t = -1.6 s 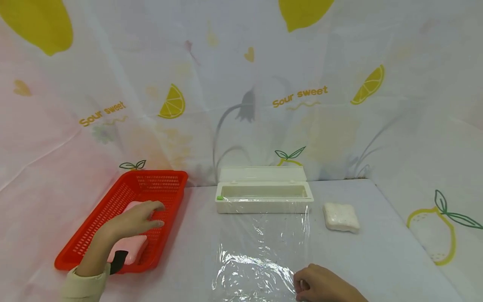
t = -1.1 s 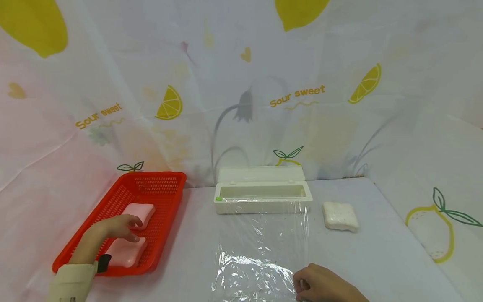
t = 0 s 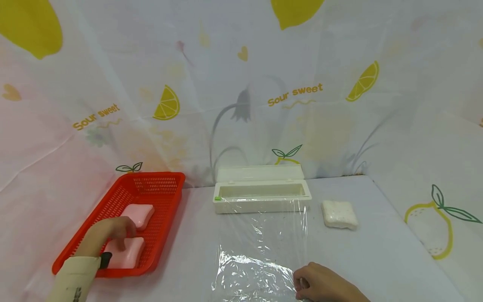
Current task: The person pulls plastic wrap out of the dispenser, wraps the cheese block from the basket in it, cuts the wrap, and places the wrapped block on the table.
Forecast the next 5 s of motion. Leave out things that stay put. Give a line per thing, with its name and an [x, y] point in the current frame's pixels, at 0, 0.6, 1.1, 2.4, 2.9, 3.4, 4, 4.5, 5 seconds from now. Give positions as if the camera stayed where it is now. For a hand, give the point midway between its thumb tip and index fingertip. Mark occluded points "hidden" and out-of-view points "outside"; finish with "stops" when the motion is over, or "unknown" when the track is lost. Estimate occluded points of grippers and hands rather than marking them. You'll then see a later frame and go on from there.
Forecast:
pink cheese block: [125, 253] [128, 239] [138, 232] [211, 241] [235, 247] [255, 255] [263, 256] stops
left hand: [126, 244] [125, 231] [130, 230] [198, 236] [224, 243] [243, 250] [251, 254] [249, 257] [237, 280]

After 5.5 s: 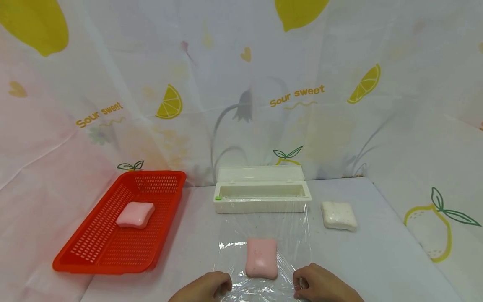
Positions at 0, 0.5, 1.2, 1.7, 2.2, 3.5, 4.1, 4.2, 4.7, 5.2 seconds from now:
clear plastic wrap sheet: [262, 255] [262, 255] [262, 255] [263, 255] [263, 248] [262, 244] stops
left hand: [226, 300] [222, 298] [219, 297] [218, 294] [219, 277] [224, 251] [224, 250] [226, 249] [245, 269] [247, 267]
right hand: [293, 297] [293, 297] [295, 300] outside [301, 284] [289, 244] [288, 246] [288, 244] [270, 268] [269, 268]

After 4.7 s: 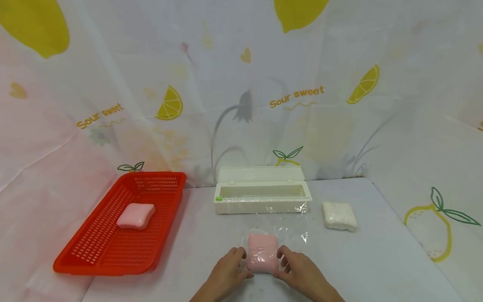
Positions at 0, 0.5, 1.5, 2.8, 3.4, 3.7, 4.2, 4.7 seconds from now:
pink cheese block: [263, 253] [262, 252] [263, 234] [262, 219] stops
clear plastic wrap sheet: [263, 243] [262, 243] [263, 230] [262, 217] stops
left hand: [246, 269] [247, 268] [249, 234] [247, 209] [224, 200] [217, 198] stops
right hand: [271, 268] [269, 268] [268, 232] [266, 209] [272, 205] [271, 206] [269, 208] [249, 200]

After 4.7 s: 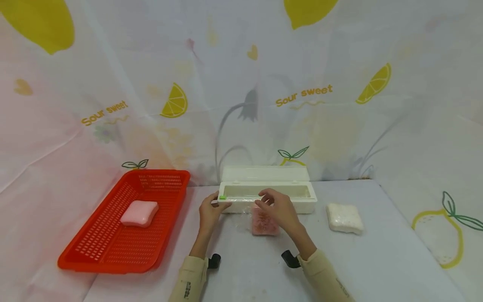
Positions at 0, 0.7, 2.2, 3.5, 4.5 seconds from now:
green slide cutter: [223, 197] [222, 198] [231, 197] [313, 197] [312, 197]
right hand: [253, 201] [222, 197] [229, 199] [310, 198] [309, 203]

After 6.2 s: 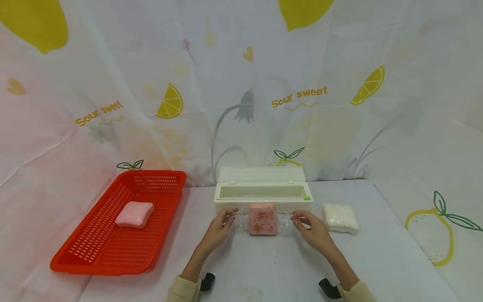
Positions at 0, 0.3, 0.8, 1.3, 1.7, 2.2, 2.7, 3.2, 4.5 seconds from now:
pink cheese block: [263, 219] [263, 219] [262, 219] [262, 219] [263, 222] [266, 236] [267, 250] [266, 255] [265, 256]
clear plastic wrap sheet: [263, 220] [262, 220] [262, 219] [262, 219] [263, 222] [266, 236] [266, 250] [266, 255] [264, 256]
left hand: [230, 218] [237, 218] [240, 219] [243, 219] [246, 214] [256, 218] [263, 230] [264, 234] [251, 284]
right hand: [289, 220] [283, 222] [277, 222] [272, 220] [272, 228] [272, 253] [266, 269] [263, 277] [268, 277]

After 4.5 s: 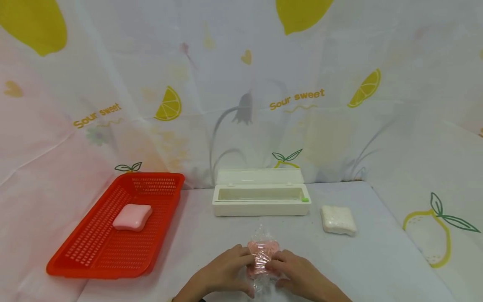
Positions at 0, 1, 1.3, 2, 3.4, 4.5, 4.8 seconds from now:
left hand: [249, 287] [255, 288] [255, 284] [253, 264] [271, 265] [256, 263] [264, 267]
right hand: [267, 279] [261, 287] [263, 283] [263, 260] [272, 249] [283, 242] [283, 242]

